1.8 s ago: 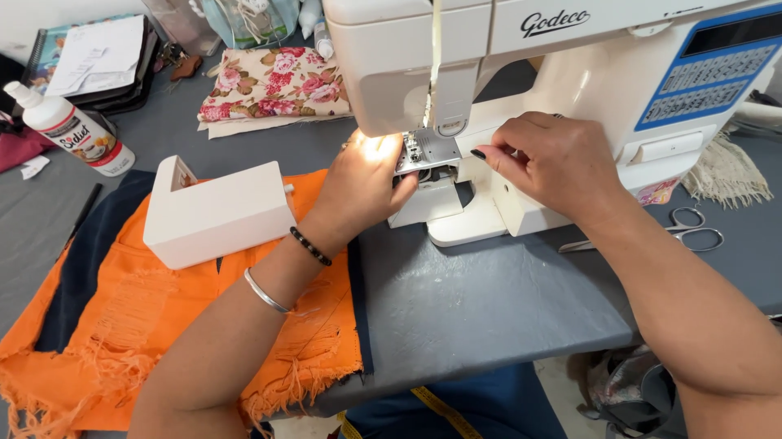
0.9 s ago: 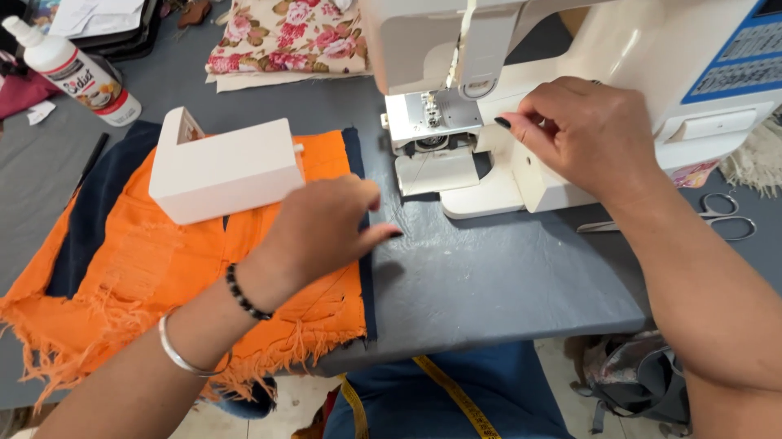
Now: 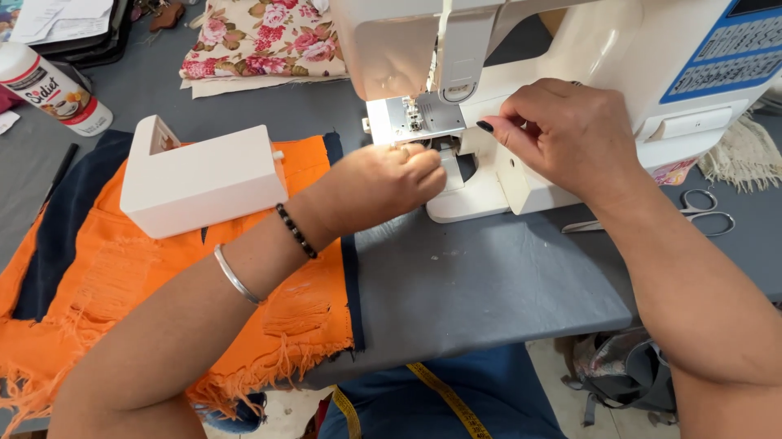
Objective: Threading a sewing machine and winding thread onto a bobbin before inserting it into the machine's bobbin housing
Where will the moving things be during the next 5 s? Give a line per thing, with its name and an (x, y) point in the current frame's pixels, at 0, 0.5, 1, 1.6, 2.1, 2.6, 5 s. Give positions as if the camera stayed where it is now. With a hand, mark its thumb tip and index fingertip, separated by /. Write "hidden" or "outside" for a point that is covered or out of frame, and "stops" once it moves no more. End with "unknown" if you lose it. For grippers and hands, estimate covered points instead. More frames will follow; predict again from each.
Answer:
white hinged bobbin cover: (450, 174) (432, 172) (432, 162) (430, 143) (438, 143) (405, 155) (405, 155)
thin sewing thread: (469, 127) (469, 122) (471, 121) (438, 160) (434, 190) (425, 102) (408, 124)
left hand: (418, 158)/(413, 181) (399, 173)/(382, 191) (355, 179)/(370, 204) (415, 176)/(440, 159) (418, 168)/(435, 164) (380, 117)/(374, 132) (393, 133)/(389, 139)
right hand: (492, 110)/(517, 126) (492, 110)/(518, 124) (489, 115)/(510, 120) (458, 175)/(447, 170) (453, 207)/(446, 216) (466, 96)/(475, 97) unknown

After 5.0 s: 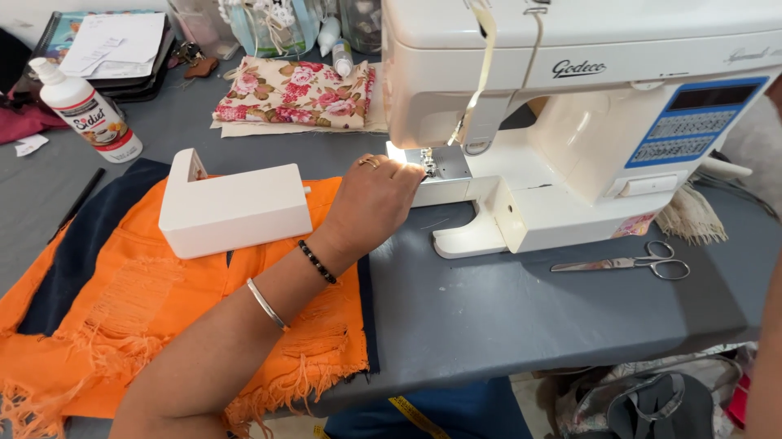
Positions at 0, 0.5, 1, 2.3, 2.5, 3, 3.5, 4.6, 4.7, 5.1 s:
thin sewing thread: (426, 172) (433, 181) (444, 195) (428, 175) (430, 167) (443, 154) (438, 191) (463, 178) (459, 178) (442, 169)
left hand: (414, 178)/(409, 183) (419, 187)/(422, 187) (441, 206)/(435, 215) (420, 183)/(421, 182) (422, 174)/(416, 174) (445, 224)/(436, 157) (495, 309)/(509, 247) (460, 229)/(458, 232) (448, 213)/(446, 217) (416, 172)/(410, 195)

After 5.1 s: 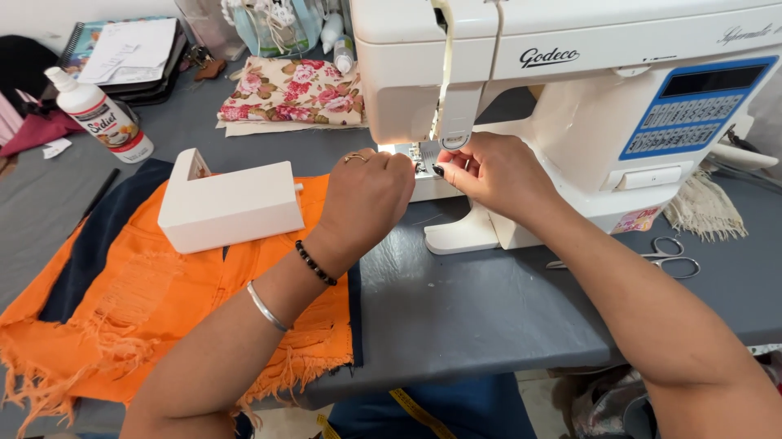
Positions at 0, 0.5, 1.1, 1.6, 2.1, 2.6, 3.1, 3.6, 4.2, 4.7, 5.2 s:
left hand: (396, 167)/(391, 190) (413, 171)/(402, 192) (413, 171)/(403, 184) (413, 169)/(402, 183) (413, 167)/(401, 184) (413, 163)/(399, 182) (411, 164)/(399, 182) (405, 165)/(398, 185) (415, 165)/(402, 180) stops

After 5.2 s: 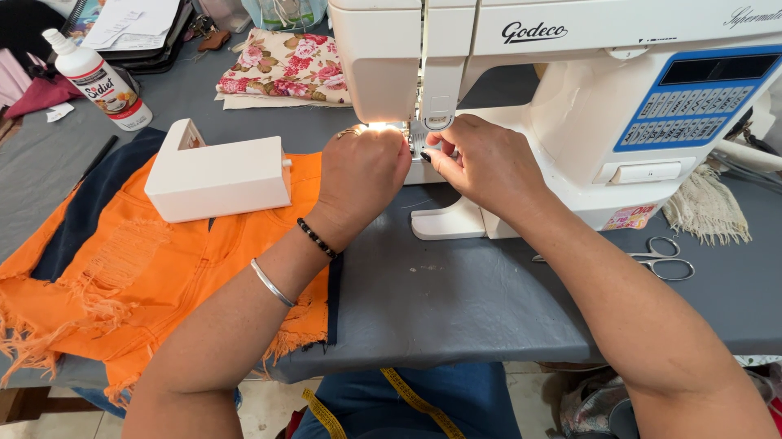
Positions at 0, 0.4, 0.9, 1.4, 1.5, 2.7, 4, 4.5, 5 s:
thin sewing thread: (414, 151) (414, 150) (414, 149) (417, 146) (420, 144) (446, 133) (409, 152) (399, 155) (427, 136)
left hand: (404, 146)/(388, 162) (404, 142)/(389, 161) (400, 141)/(387, 157) (407, 146)/(401, 146) (412, 150)/(405, 147) (372, 177)/(375, 152) (370, 190)/(376, 165) (370, 190)/(376, 165) (358, 162)/(365, 146)
right hand: (435, 154)/(437, 145) (436, 153)/(436, 144) (435, 153)/(435, 143) (435, 149)/(438, 140) (435, 142)/(443, 136) (481, 93)/(479, 75) (417, 156)/(419, 148) (424, 157)/(415, 153) (430, 113)/(458, 105)

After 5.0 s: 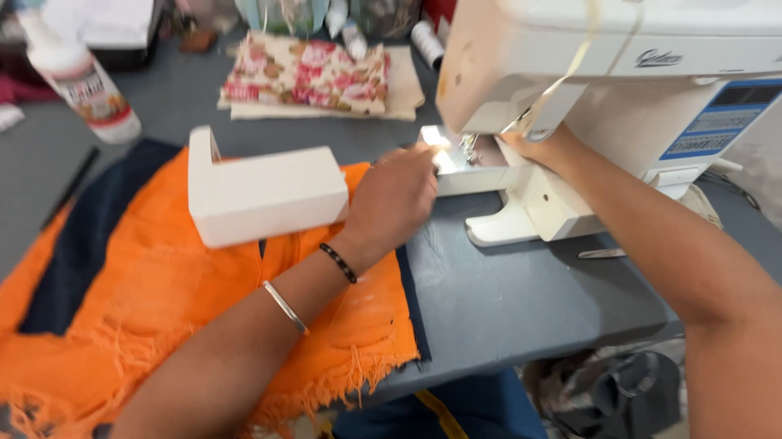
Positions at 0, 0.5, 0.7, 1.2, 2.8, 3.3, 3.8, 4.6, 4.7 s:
thin sewing thread: (486, 145) hidden hidden hidden (498, 169) (504, 151) (517, 153) (515, 148) (511, 153)
left hand: (432, 171)/(438, 155) (429, 109)/(432, 110) (432, 104)/(434, 105) (437, 113)/(432, 114) (491, 172)/(482, 175) (500, 150)/(493, 160) (513, 157)/(503, 163) (462, 174)/(470, 162) (458, 166)/(463, 155)
right hand: (495, 124)/(517, 116) (542, 148)/(549, 145) (628, 136)/(626, 144) outside unknown

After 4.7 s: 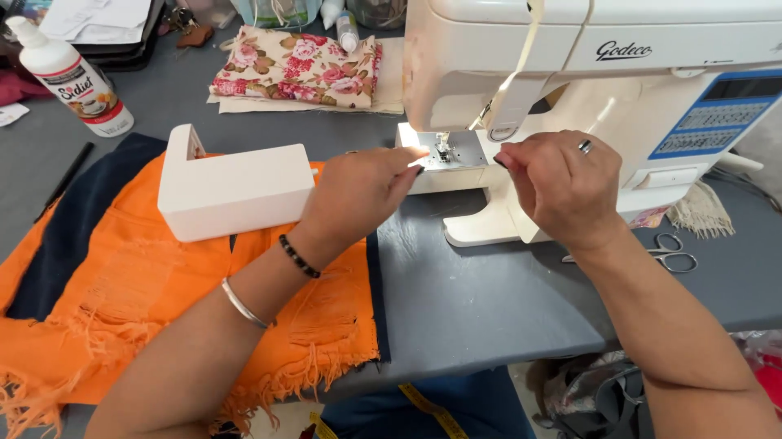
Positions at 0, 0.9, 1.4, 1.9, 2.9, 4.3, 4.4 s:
thin sewing thread: (474, 156) (452, 186) (450, 194) (448, 196) (470, 163) (463, 158) (457, 168)
left hand: (418, 170)/(425, 158) (437, 156)/(428, 152) (429, 161)/(444, 156) (413, 162)/(442, 161) (460, 176)/(459, 164) (464, 186)/(459, 166) (454, 180)/(451, 159)
right hand: (492, 158)/(508, 158) (466, 211)/(466, 207) (448, 241)/(454, 234) (449, 240)/(456, 234) (483, 164)/(488, 163) (473, 161)/(481, 163) (473, 164)/(481, 166)

